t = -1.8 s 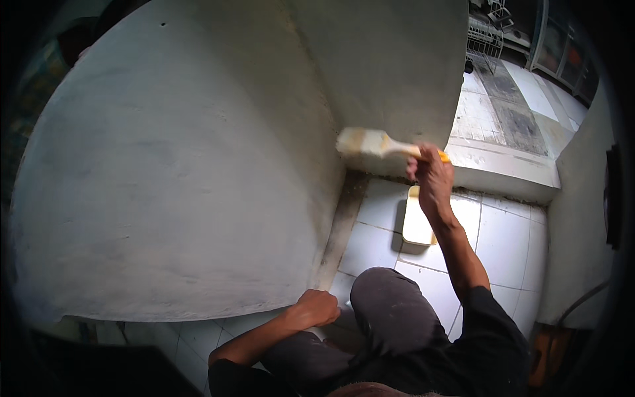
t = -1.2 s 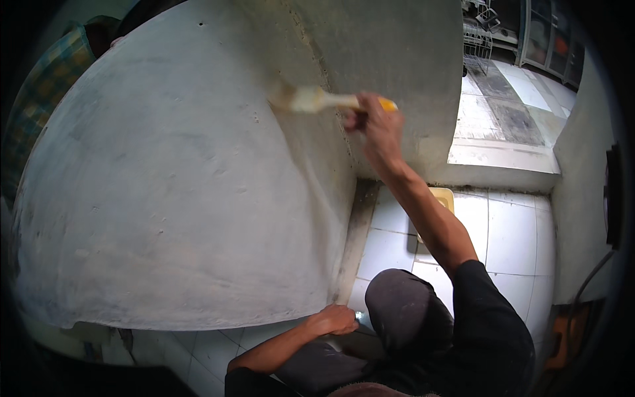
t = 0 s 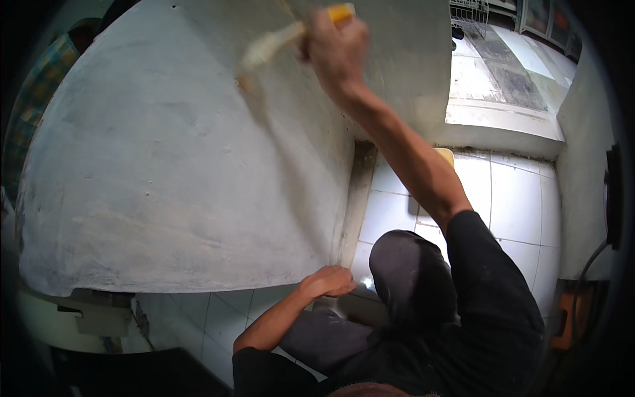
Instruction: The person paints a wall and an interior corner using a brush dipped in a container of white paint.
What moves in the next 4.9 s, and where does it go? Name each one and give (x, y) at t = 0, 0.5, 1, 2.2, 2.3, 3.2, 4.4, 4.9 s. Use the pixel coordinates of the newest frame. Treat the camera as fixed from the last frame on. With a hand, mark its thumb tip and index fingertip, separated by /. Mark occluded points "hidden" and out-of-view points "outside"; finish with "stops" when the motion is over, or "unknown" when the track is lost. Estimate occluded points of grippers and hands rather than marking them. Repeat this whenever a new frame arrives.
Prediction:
paintbrush with yellow-tipped handle: (282, 38) (350, 150) (299, 70) (411, 158) (436, 154) (440, 165) (435, 174) (453, 167)
right hand: (317, 15)/(314, 39) (372, 134)/(366, 142) (352, 65)/(339, 78) (427, 149)/(422, 155) (447, 147)/(443, 154) (438, 150)/(445, 154) (434, 167)/(438, 167) (451, 157)/(456, 160)

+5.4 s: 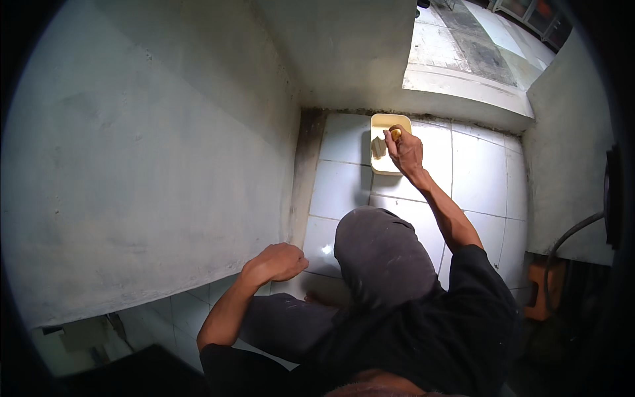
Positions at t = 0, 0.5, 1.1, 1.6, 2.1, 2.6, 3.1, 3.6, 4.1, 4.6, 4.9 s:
paintbrush with yellow-tipped handle: (386, 142) (415, 135) (320, 90) (164, 2) (185, 37) (251, 98) (197, 14) (286, 129) (284, 128) (270, 87) (285, 121)
left hand: (304, 261)/(293, 267) (305, 260)/(292, 266) (302, 260)/(291, 269) (300, 268)/(289, 277) (300, 269)/(288, 278) (301, 272)/(290, 276) (301, 274)/(291, 277) (298, 274)/(287, 276) (310, 303)/(303, 305) (306, 307)/(300, 309) (299, 311)/(287, 311)
right hand: (387, 132)/(392, 135) (410, 128)/(417, 130) (363, 76)/(351, 84) outside outside/(222, 31) (286, 78)/(278, 90) (262, 0)/(239, 18) (305, 110)/(300, 121) (315, 114)/(305, 121) (309, 69)/(298, 76) (318, 106)/(310, 112)

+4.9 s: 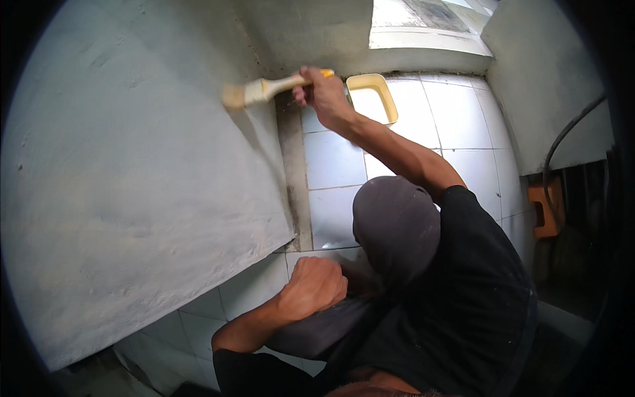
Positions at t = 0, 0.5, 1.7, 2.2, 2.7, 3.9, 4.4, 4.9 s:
paintbrush with yellow-tipped handle: (274, 87) (389, 74) (384, 88) (368, 104) (392, 92) (384, 101) (396, 101) (378, 109)
left hand: (342, 283)/(329, 287) (342, 274)/(335, 270) (341, 277)/(338, 272) (347, 278)/(340, 276) (331, 273)/(323, 270) (330, 272)/(319, 272) (333, 260)/(322, 261) (336, 260)/(326, 260)
right hand: (306, 65)/(297, 74) (392, 61)/(394, 69) (380, 85)/(388, 87) (363, 93)/(371, 97) (386, 88)/(391, 91) (378, 96)/(386, 97) (391, 91)/(400, 95) (378, 97)/(385, 104)

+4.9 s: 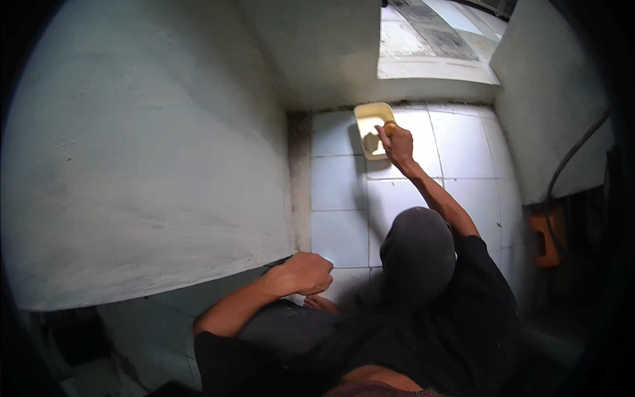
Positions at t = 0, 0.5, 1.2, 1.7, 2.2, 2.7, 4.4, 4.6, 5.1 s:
paintbrush with yellow-tipped handle: (379, 137) (278, 12) (278, 100) (211, 40) (225, 31) (297, 137) (382, 113) (394, 127) (386, 133)
left hand: (326, 276)/(317, 275) (327, 274)/(316, 275) (326, 282)/(314, 281) (322, 283)/(312, 282) (319, 285)/(307, 285) (314, 286)/(304, 286) (323, 284)/(308, 283) (325, 277)/(317, 278) (320, 275)/(312, 278)
right hand: (379, 126)/(386, 133) (334, 1)/(317, 10) (291, 73)/(288, 85) (253, 15)/(244, 38) (263, 14)/(250, 35) (306, 120)/(304, 130) (389, 103)/(389, 111) (399, 115)/(403, 119) (384, 124)/(391, 125)

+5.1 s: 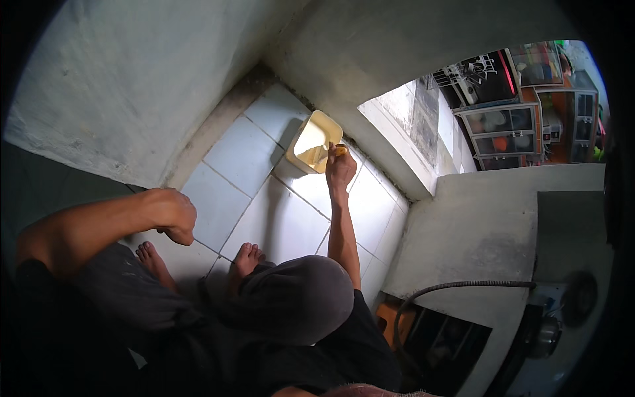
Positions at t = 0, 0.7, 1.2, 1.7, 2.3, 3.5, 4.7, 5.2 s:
paintbrush with yellow-tipped handle: (326, 154) (329, 154) (331, 147) (336, 155) (323, 148) (261, 70) (259, 85) (267, 64)
left hand: (179, 235)/(168, 231) (191, 244)/(177, 232) (190, 243)/(177, 232) (191, 240)/(176, 228) (192, 240)/(178, 228) (161, 244)/(148, 237) stops
right hand: (333, 145)/(336, 152) (333, 142)/(338, 150) (329, 140)/(334, 149) (341, 144)/(343, 154) (330, 139)/(330, 148) (292, 79)/(275, 80) (278, 77)/(262, 87) (292, 72)/(273, 76)

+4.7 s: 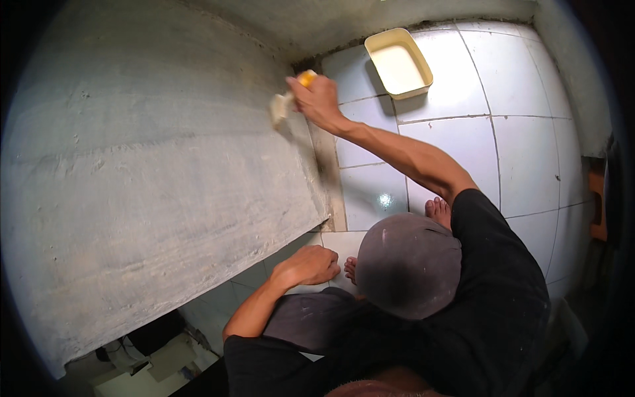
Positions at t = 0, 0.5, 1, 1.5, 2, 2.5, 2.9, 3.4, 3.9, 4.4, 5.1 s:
paintbrush with yellow-tipped handle: (291, 98) (267, 91) (266, 86) (330, 111) (322, 107) (322, 119) (250, 84) (416, 49) (472, 94) (472, 99) (466, 89)
yellow rectangular paint container: (399, 64) (399, 64) (399, 64) (399, 64) (399, 64) (399, 64) (399, 64) (399, 64) (398, 62) (392, 62) (415, 92)
left hand: (337, 265)/(332, 266) (337, 264)/(328, 265) (337, 268)/(326, 271) (334, 270)/(322, 272) (335, 269)/(322, 270) (335, 268)/(323, 269) (337, 264)/(328, 265) (376, 211)/(371, 203) (406, 89)/(414, 97) (396, 90)/(401, 95) (413, 122)/(418, 128)
right hand: (290, 79)/(297, 95) (284, 70)/(283, 87) (281, 65)/(283, 80) (331, 97)/(333, 105) (319, 97)/(325, 101) (318, 105)/(324, 110) (262, 56)/(262, 72) (452, 46)/(438, 50) (502, 98)/(486, 98) (499, 104)/(487, 105) (489, 88)/(480, 90)

